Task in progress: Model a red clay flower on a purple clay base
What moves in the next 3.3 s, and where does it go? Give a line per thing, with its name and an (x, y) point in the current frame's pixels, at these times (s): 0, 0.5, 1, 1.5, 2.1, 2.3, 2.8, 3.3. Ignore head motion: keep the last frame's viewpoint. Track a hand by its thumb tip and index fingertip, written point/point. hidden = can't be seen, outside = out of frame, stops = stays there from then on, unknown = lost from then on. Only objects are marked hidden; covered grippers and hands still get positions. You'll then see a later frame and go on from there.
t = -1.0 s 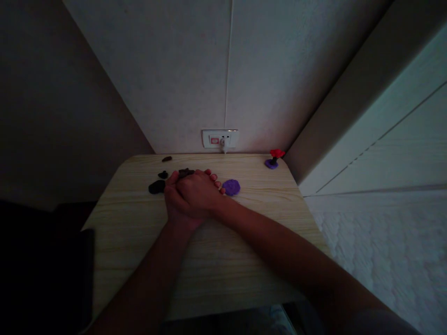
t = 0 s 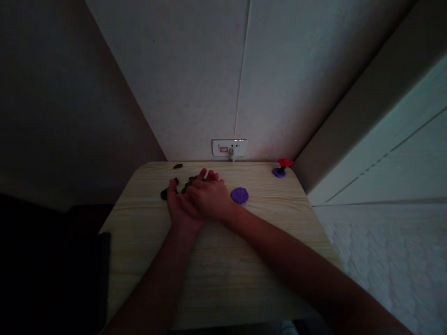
left hand: (177, 178)/(203, 167) (175, 176)/(197, 170) (183, 171)/(215, 168) (184, 174)/(218, 172) (186, 173)/(217, 170) (184, 172)/(215, 169) (187, 174)/(215, 168) (186, 177)/(220, 169)
right hand: (181, 198)/(191, 196) (183, 189)/(191, 193) (184, 191)/(193, 195) (190, 188)/(198, 195) (187, 193)/(194, 196) (182, 193)/(192, 197) (177, 192)/(194, 198) (182, 189)/(198, 196)

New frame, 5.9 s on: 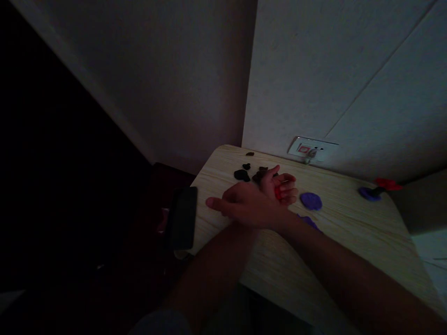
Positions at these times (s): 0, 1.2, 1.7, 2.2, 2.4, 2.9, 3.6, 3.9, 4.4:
small piece of red clay: (278, 193) (281, 192) (276, 190) (289, 186) (294, 184) (307, 179) (304, 191) (307, 194) (310, 190)
left hand: (278, 166)/(291, 176) (283, 168)/(295, 178) (271, 165)/(292, 175) (263, 163)/(295, 163) (265, 162)/(296, 164) (293, 173)/(299, 174) (307, 190)/(306, 191) (308, 192)/(307, 194) (310, 190)/(309, 184)
right hand: (206, 200)/(232, 218) (174, 246)/(196, 241) (262, 172)/(267, 175) (272, 188)/(267, 171) (281, 194)/(273, 175) (302, 175)/(300, 172) (309, 192)/(304, 192) (312, 191)/(305, 195) (315, 190)/(310, 187)

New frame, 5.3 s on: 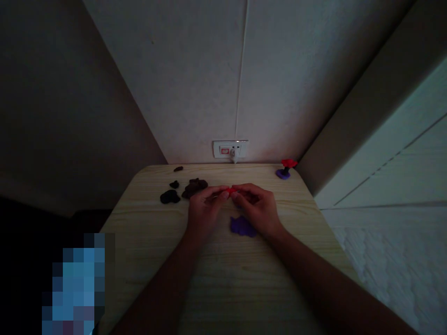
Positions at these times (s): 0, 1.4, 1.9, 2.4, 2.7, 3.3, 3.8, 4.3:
right hand: (231, 196)/(232, 189) (234, 192)/(235, 193) (231, 195)/(232, 196) (233, 191)/(232, 189) (230, 196)/(232, 197) (231, 195)/(232, 192) (233, 192)/(235, 189) (237, 189)/(239, 189)

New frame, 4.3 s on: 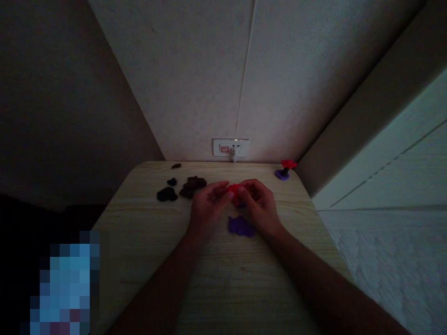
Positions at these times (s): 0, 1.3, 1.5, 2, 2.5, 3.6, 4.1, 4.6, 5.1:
right hand: (237, 188)/(238, 189) (233, 190)/(235, 191) (230, 194)/(233, 194) (230, 197)/(230, 193) (235, 188)/(232, 191) (229, 197)/(231, 191) (228, 198)/(230, 194) (228, 197)/(231, 195) (231, 193)/(229, 188)

